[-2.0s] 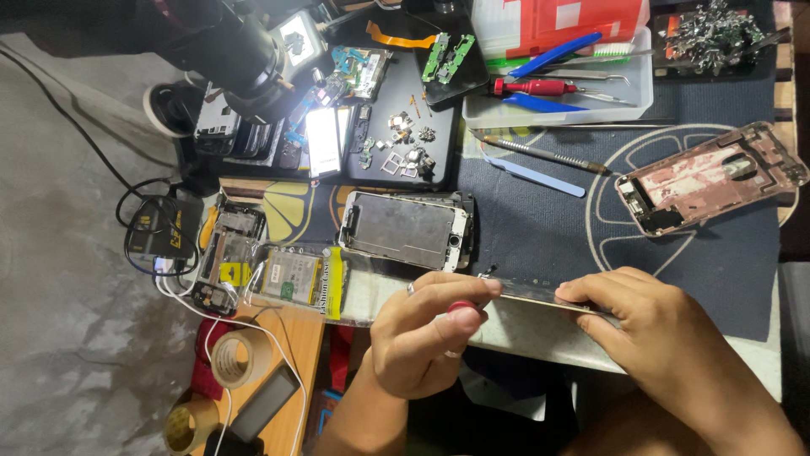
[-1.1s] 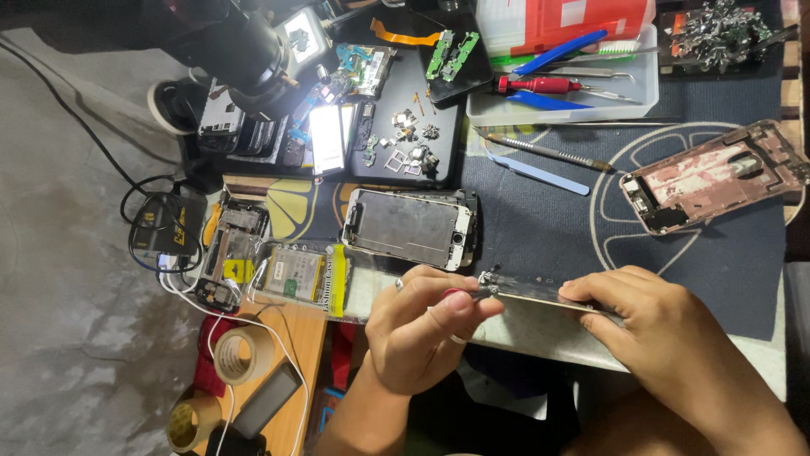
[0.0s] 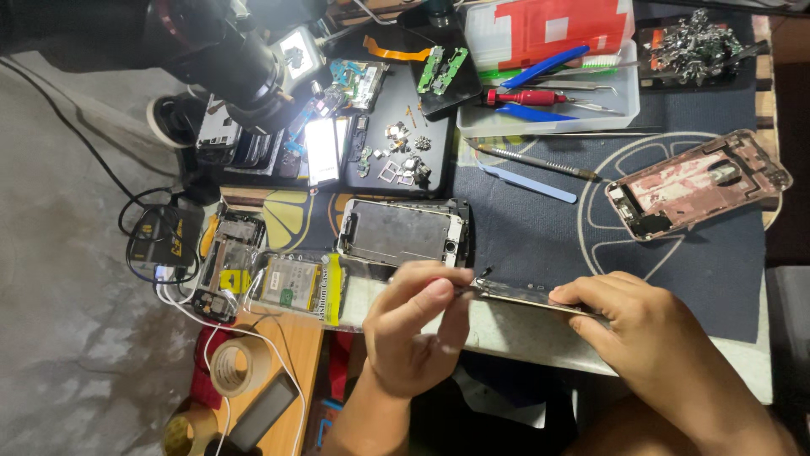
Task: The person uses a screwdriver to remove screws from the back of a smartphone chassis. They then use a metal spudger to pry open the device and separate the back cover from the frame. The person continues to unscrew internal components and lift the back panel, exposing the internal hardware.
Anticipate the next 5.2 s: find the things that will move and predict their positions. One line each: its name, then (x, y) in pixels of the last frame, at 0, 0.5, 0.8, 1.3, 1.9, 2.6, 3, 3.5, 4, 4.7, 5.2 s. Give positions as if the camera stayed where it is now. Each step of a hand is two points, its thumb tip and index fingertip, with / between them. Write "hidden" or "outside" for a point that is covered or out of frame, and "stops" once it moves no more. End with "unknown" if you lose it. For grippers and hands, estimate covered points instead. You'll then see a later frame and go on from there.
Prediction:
silver screwdriver with red cap: (456, 289) (451, 289) (455, 294) (453, 290) (459, 295) (466, 298) (461, 296) (437, 285) (464, 267) (480, 273) (465, 270)
left hand: (468, 291)/(442, 277) (458, 296)/(437, 286) (460, 297)/(438, 287) (460, 298)/(427, 289) (473, 301)/(451, 296) (479, 313)/(454, 299) (477, 300)/(448, 291) (457, 290)/(387, 274) (473, 269)/(416, 237) (494, 272)/(435, 243) (470, 272)/(412, 242)
right hand: (561, 315)/(556, 290) (568, 318)/(559, 299) (564, 319)/(556, 293) (568, 318)/(558, 293) (566, 317)/(558, 292) (566, 317)/(558, 292) (564, 317)/(556, 290) (564, 317)/(559, 295) (554, 316)/(561, 291) (550, 312)/(561, 296) (595, 318)/(561, 282)

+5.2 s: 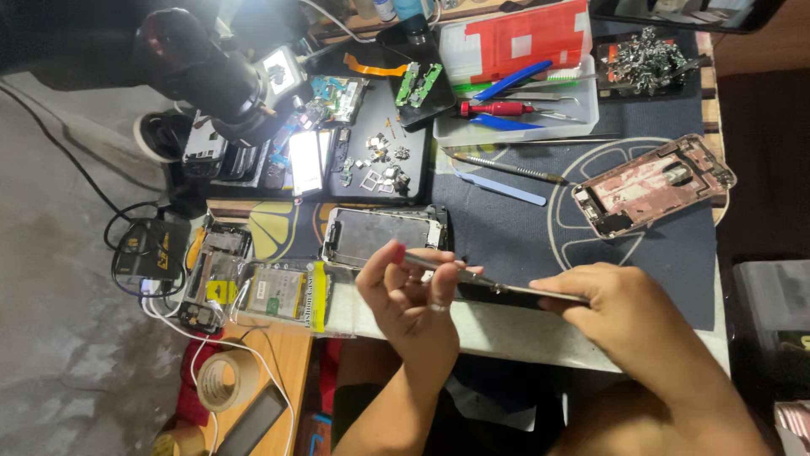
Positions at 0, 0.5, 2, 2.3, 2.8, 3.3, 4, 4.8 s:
silver screwdriver with red cap: (443, 269) (463, 300) (533, 312) (538, 312) (548, 314) (579, 317) (560, 309) (564, 308)
white-framed phone display assembly: (519, 290) (502, 295) (539, 307) (543, 308) (550, 310) (476, 289) (447, 283) (445, 282)
left hand: (448, 270)/(394, 244) (470, 306)/(437, 300) (543, 319)/(521, 306) (546, 316)/(524, 302) (552, 323)/(543, 307) (578, 330)/(617, 312) (570, 323)/(600, 297) (576, 323)/(598, 301)
right hand: (567, 312)/(535, 280) (548, 318)/(515, 281) (564, 316)/(529, 293) (576, 318)/(526, 294) (559, 314)/(541, 304) (554, 304)/(566, 313) (558, 310)/(552, 311) (557, 317)/(554, 312)

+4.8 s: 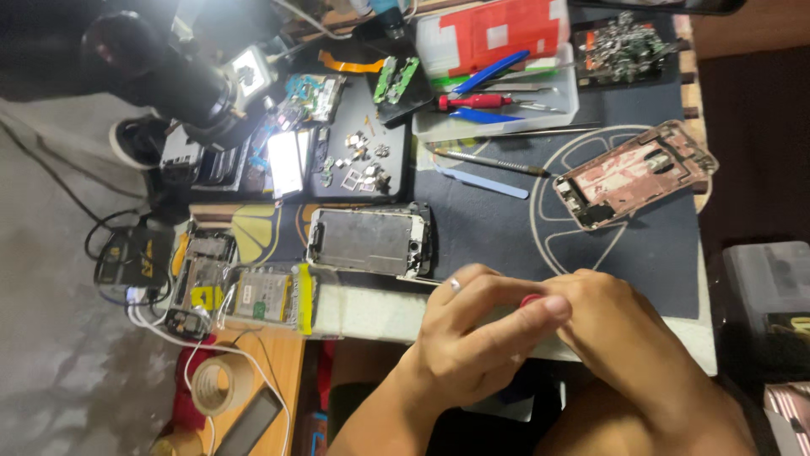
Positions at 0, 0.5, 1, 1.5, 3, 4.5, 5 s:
silver screwdriver with red cap: (533, 301) (531, 294) (516, 288) (521, 287) (481, 277) (456, 258) (395, 262)
white-framed phone display assembly: (428, 281) (426, 288) (422, 286) (422, 285) (500, 295) (494, 295) (477, 290)
left hand: (548, 316)/(562, 294) (536, 312)/(558, 289) (542, 316)/(554, 282) (529, 319)/(549, 285) (514, 284)/(460, 252) (473, 253)/(409, 214) (389, 266)/(340, 256)
right hand: (538, 311)/(536, 306) (539, 296)/(558, 318) (546, 306)/(551, 306) (549, 320)/(551, 304) (545, 317)/(521, 286) (520, 283)/(506, 255) (514, 304)/(513, 286)

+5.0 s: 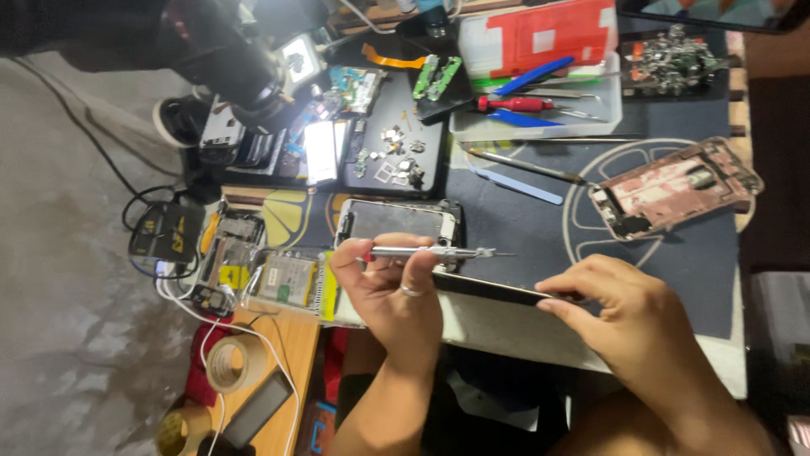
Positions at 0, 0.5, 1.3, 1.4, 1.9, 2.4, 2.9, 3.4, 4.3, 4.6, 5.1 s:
silver screwdriver with red cap: (430, 253) (402, 267) (442, 297) (440, 297) (429, 333) (488, 366) hidden hidden hidden hidden (523, 285)
white-framed phone display assembly: (506, 289) (486, 286) (500, 291) (499, 291) (525, 248) (583, 251) (572, 277) (553, 278) (551, 277) (565, 259) (611, 228)
thin metal shield plate: hidden hidden hidden hidden (523, 246) (582, 249) (572, 277) (553, 277) (551, 276) (565, 259) (611, 228)
left hand: (425, 257)/(375, 244) (373, 276)/(367, 245) (445, 293)/(439, 263) (445, 290)/(440, 272) (447, 285)/(432, 278) (489, 376)/(468, 316) (491, 298)/(497, 286) (501, 302)/(501, 278) (502, 300)/(501, 280) (507, 291)/(506, 266) (510, 291)/(507, 270)
right hand: (545, 305)/(545, 288) (552, 308)/(558, 297) (553, 313)/(558, 301) (552, 308)/(557, 294) (583, 271)/(606, 235) (656, 215)/(564, 196) (643, 233)/(536, 227) (601, 233)/(524, 241) (598, 232)/(523, 238) (628, 213)/(538, 211) (690, 185)/(588, 173)

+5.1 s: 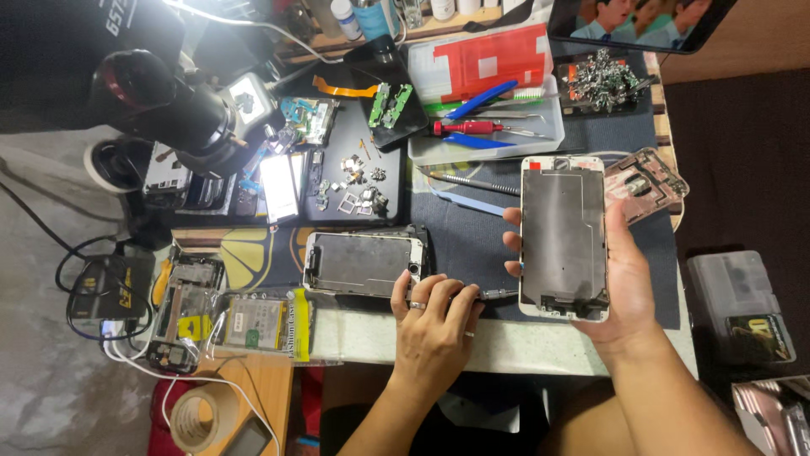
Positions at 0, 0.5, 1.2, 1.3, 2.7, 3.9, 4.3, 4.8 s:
white-framed phone display assembly: (563, 238) (563, 237) (559, 239) (559, 239) (612, 240) (518, 281) stops
thin metal shield plate: (563, 238) (563, 237) (559, 239) (559, 239) (612, 240) (518, 281) stops
ribbed metal pry tool: (478, 184) (478, 184) (478, 184) (478, 184) (498, 196) (400, 180) (413, 180) (413, 181)
left hand: (479, 305)/(473, 286) (476, 302)/(475, 288) (476, 303)/(473, 287) (476, 303)/(473, 284) (453, 182)/(462, 180) (400, 176)/(384, 161) (414, 178)/(395, 153) (415, 183)/(396, 155)
right hand: (625, 196)/(537, 188) (624, 195)/(537, 190) (620, 198)/(533, 191) (618, 197)/(531, 191) (687, 199)/(597, 176) (562, 227)/(485, 243) (548, 228)/(475, 247) (552, 226)/(476, 247)

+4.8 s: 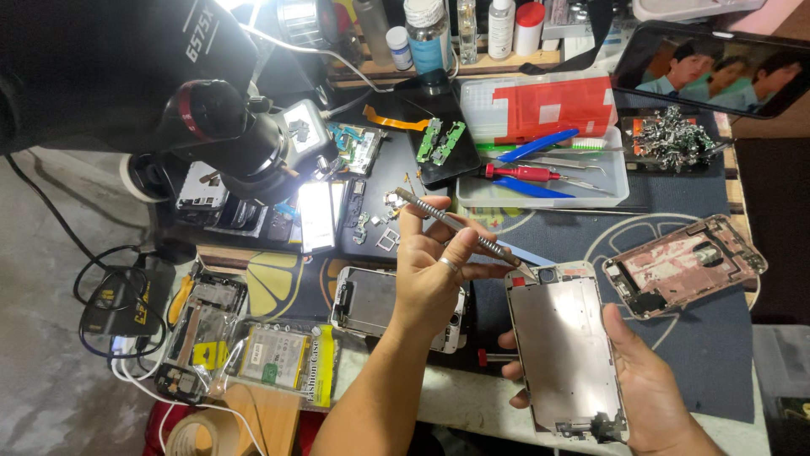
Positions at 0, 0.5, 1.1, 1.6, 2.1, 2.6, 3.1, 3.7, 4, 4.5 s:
white-framed phone display assembly: (566, 351) (566, 350) (579, 341) (585, 335) (595, 327) (596, 313) (598, 308) (599, 312) (602, 310) (593, 325)
thin metal shield plate: (566, 351) (566, 350) (574, 340) (583, 335) (554, 307) (446, 194) (446, 187) (473, 208) (466, 267) (507, 284)
ribbed metal pry tool: (464, 231) (471, 231) (444, 224) (495, 247) (458, 231) (346, 224) (351, 226) (365, 224) (384, 210) (432, 216)
left hand: (467, 233)/(447, 200) (472, 231)/(456, 206) (445, 224)/(433, 198) (532, 276)/(523, 274) (487, 252)/(485, 253) (380, 214)/(380, 221) (384, 216)/(384, 223) (401, 222)/(401, 227) (421, 213)/(416, 220) (470, 229)/(468, 227)
right hand: (615, 300)/(525, 309) (619, 300)/(526, 311) (637, 291)/(541, 295) (649, 294)/(555, 290) (651, 290)/(575, 288) (672, 276)/(571, 259) (670, 272)/(572, 257) (655, 281)/(574, 261) (645, 292)/(577, 260) (658, 297)/(573, 269)

